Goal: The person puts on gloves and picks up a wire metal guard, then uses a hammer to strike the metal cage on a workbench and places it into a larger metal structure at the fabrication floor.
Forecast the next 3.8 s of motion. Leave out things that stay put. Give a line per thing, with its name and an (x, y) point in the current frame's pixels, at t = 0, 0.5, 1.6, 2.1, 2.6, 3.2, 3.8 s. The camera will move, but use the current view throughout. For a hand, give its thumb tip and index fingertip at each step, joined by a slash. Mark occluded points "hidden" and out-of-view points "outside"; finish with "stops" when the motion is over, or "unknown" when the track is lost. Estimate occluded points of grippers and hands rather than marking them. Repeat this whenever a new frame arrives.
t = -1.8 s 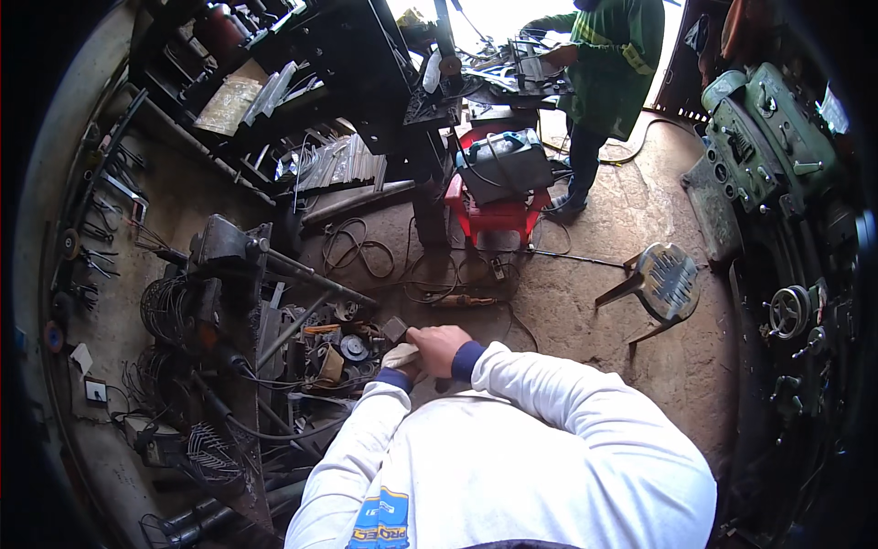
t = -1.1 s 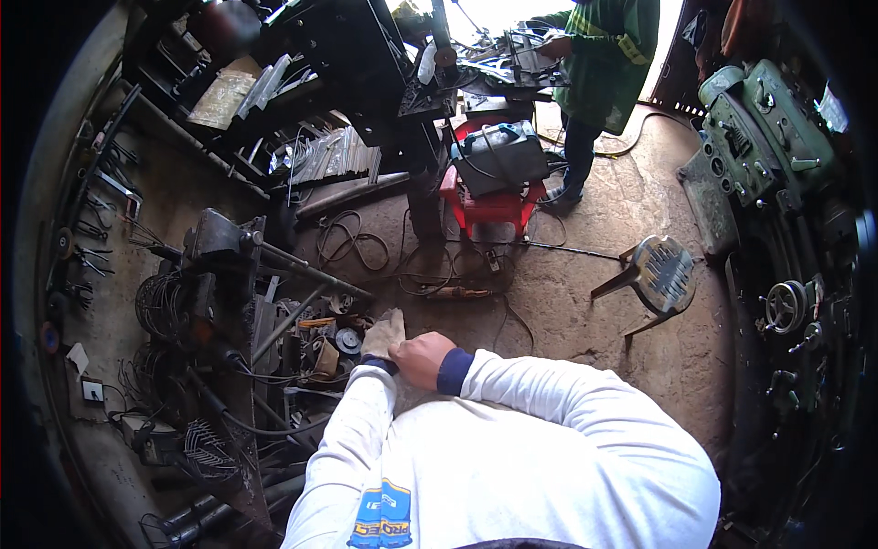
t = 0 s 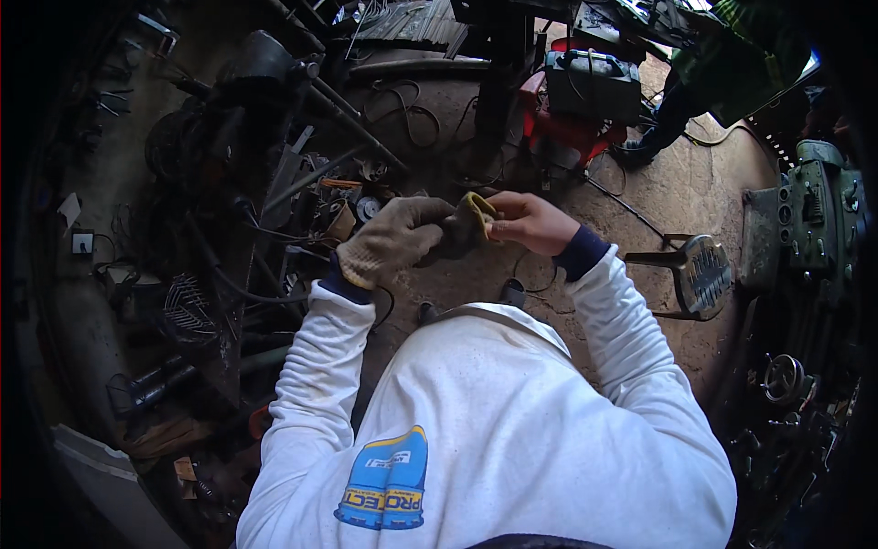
left hand: (439, 233)/(460, 219) (413, 208)/(412, 203) (481, 266)/(470, 255) (511, 264)/(504, 249) (501, 275)/(494, 263) (486, 236)/(481, 224) (476, 216)/(475, 207)
right hand: (484, 232)/(473, 209) (484, 189)/(476, 186) (492, 175)/(477, 172) (468, 193)/(452, 184) (441, 187)/(424, 168) (432, 249)/(437, 240) (406, 249)/(406, 242)

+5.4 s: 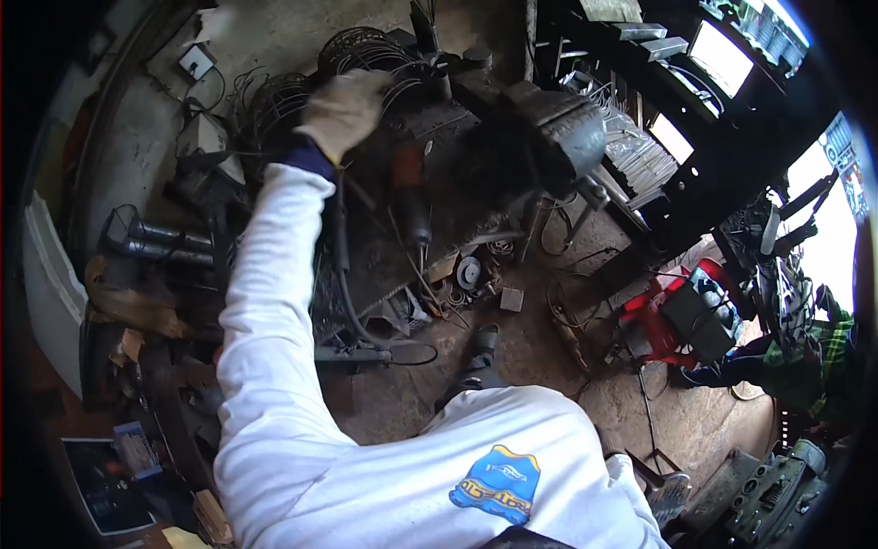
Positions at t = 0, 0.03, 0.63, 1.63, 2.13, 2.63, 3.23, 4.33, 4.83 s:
curved wire metal guard: hidden hidden (378, 61) (740, 202) (745, 316) (764, 323) (804, 341) (812, 325) (786, 318)
left hand: (394, 103)/(405, 88) (364, 90)/(377, 76) (365, 108)/(381, 74) (735, 216)/(731, 194) (770, 285)/(755, 292) (791, 312)/(774, 292) (809, 351)/(807, 310) (799, 335)/(818, 285) (786, 328)/(793, 278)
right hand: (594, 430)/(592, 439) (596, 432)/(593, 441) (580, 414)/(583, 407) (718, 319)/(703, 309) (757, 355)/(751, 344) (771, 341)/(767, 333) (802, 352)/(802, 355) (812, 355)/(813, 356) (794, 357)/(794, 347)

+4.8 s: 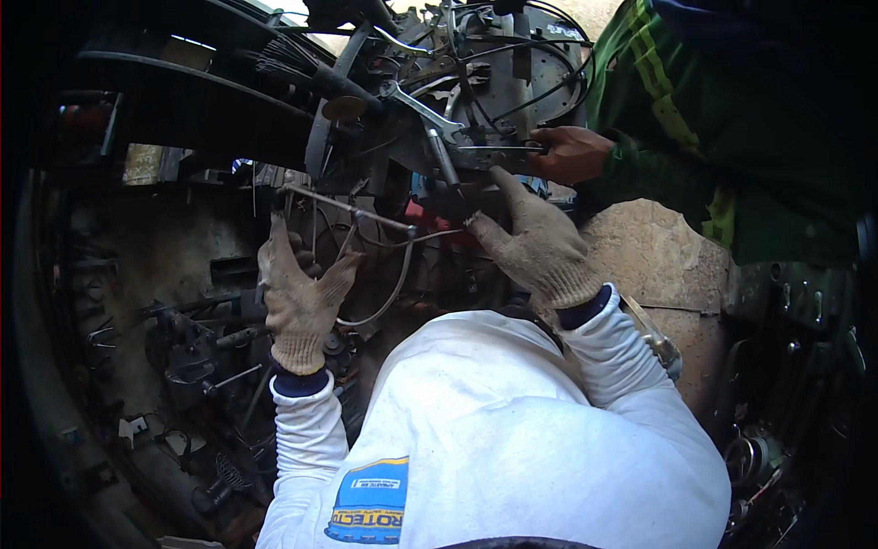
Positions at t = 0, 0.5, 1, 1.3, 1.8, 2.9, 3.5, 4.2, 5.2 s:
curved wire metal guard: (350, 250) (356, 269) (356, 280) (309, 280) (311, 324) (301, 393) (315, 385) (214, 380) (191, 434)
left hand: (363, 260)/(283, 218) (359, 281)/(297, 246) (361, 293)/(299, 256) (303, 310)/(282, 275) (252, 349)/(289, 309) (288, 423)/(272, 397) (299, 418)/(281, 392) (263, 421)/(199, 409) (204, 465)/(180, 447)
right hand: (481, 218)/(501, 172) (470, 168)/(496, 137) (426, 128)/(457, 88) (409, 253)/(419, 202) (358, 290)/(346, 274) (507, 66)/(499, 86) (460, 58)/(461, 70) (331, 375)/(295, 352) (465, 311)/(471, 298)

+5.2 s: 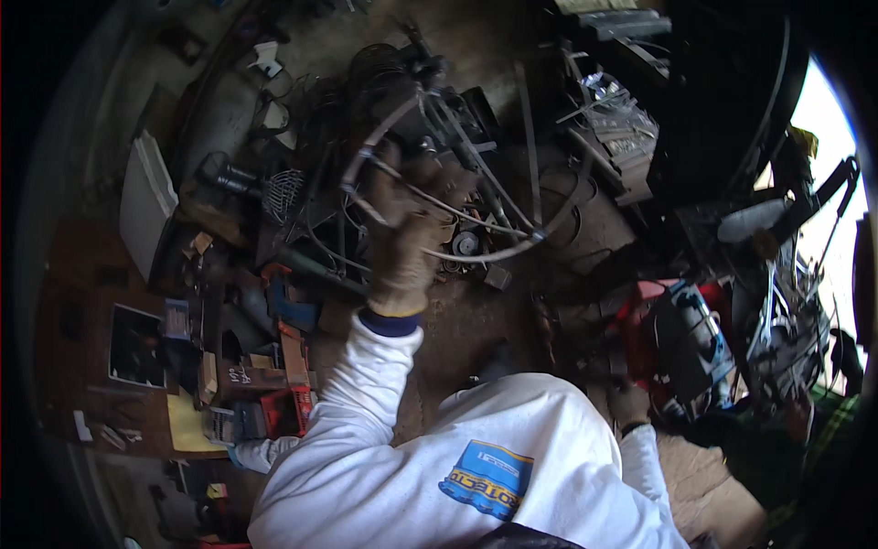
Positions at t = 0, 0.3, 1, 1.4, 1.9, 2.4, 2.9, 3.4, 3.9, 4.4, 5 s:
curved wire metal guard: (460, 172) (255, 105) (344, 72) (357, 70) hidden hidden hidden hidden hidden hidden hidden
left hand: (428, 210)/(397, 147) (269, 122)/(235, 111) (359, 97)/(355, 65) (356, 89)/(367, 69) (280, 145)/(283, 129) (252, 216)/(249, 203) (265, 227)/(259, 214) (270, 227)/(266, 217) (280, 222)/(272, 205) (264, 226)/(264, 217) (279, 223)/(275, 218)
right hand: (611, 387)/(619, 385) (610, 384)/(606, 390) (551, 371)/(556, 374) (534, 378)/(542, 383) (513, 366)/(514, 367) (488, 355)/(488, 358) (417, 324)/(424, 325) (355, 268)/(366, 262) (349, 253)/(358, 246) (359, 264)/(369, 259) (350, 269)/(361, 261)

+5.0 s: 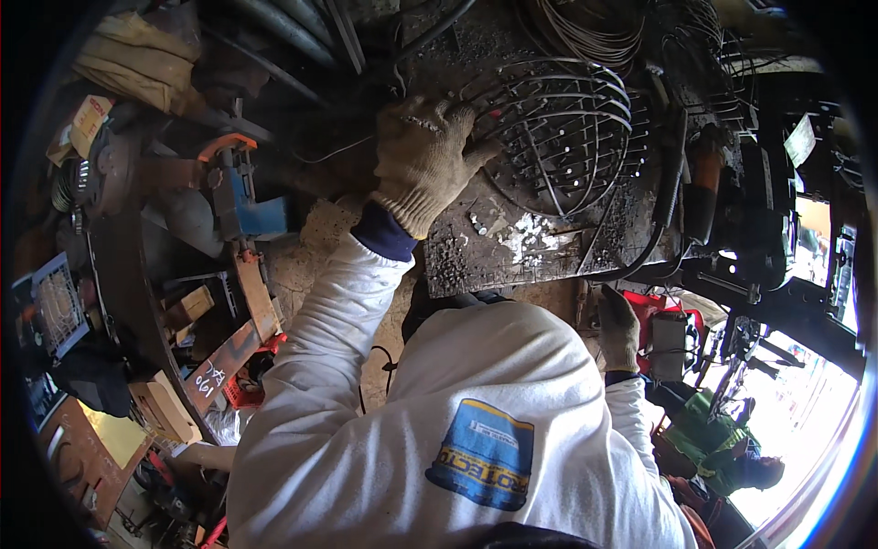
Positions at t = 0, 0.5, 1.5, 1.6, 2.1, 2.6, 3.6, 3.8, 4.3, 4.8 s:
left hand: (496, 145)/(474, 112) (494, 138)/(473, 118) (471, 136)/(475, 125) (469, 134)/(473, 123) (466, 138)/(491, 112) (470, 139)/(476, 124) (502, 141)/(500, 115) (509, 145)/(494, 123) (482, 116)/(484, 104) (441, 89)/(444, 75)
right hand: (602, 301)/(606, 286) (594, 304)/(597, 290) (548, 307)/(553, 295) (540, 299)/(545, 287) (529, 295)/(533, 285) (531, 293)/(530, 285) (531, 289)/(521, 283) stops

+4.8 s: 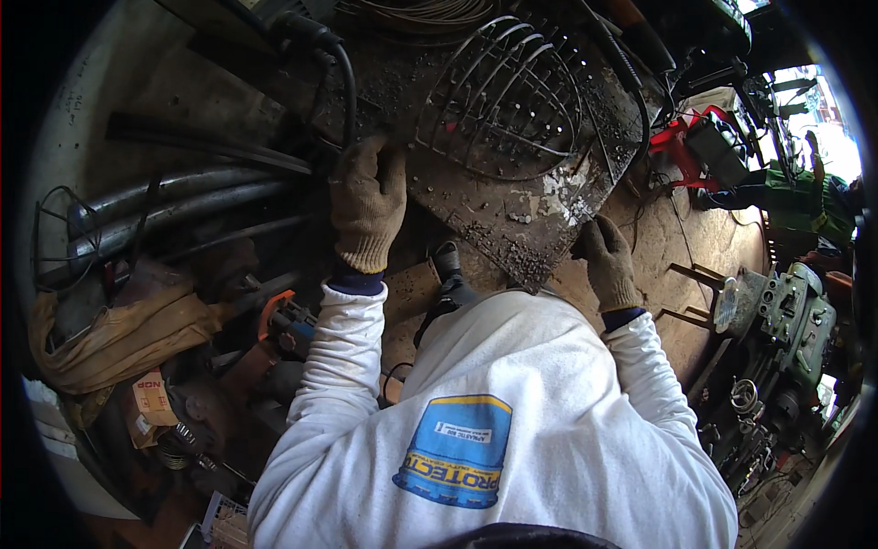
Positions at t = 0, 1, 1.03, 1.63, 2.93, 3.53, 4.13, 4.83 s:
left hand: (397, 151)/(387, 139) (433, 147)/(429, 127) (432, 147)/(429, 128) (433, 144)/(425, 121) (408, 133)/(401, 124) (403, 142)/(410, 118) (419, 136)/(411, 126) (418, 130)/(411, 123)
right hand: (588, 222)/(576, 223) (583, 223)/(571, 223) (582, 223)/(571, 223) (579, 224)/(571, 217) (581, 13)/(573, 15) outside outside outside

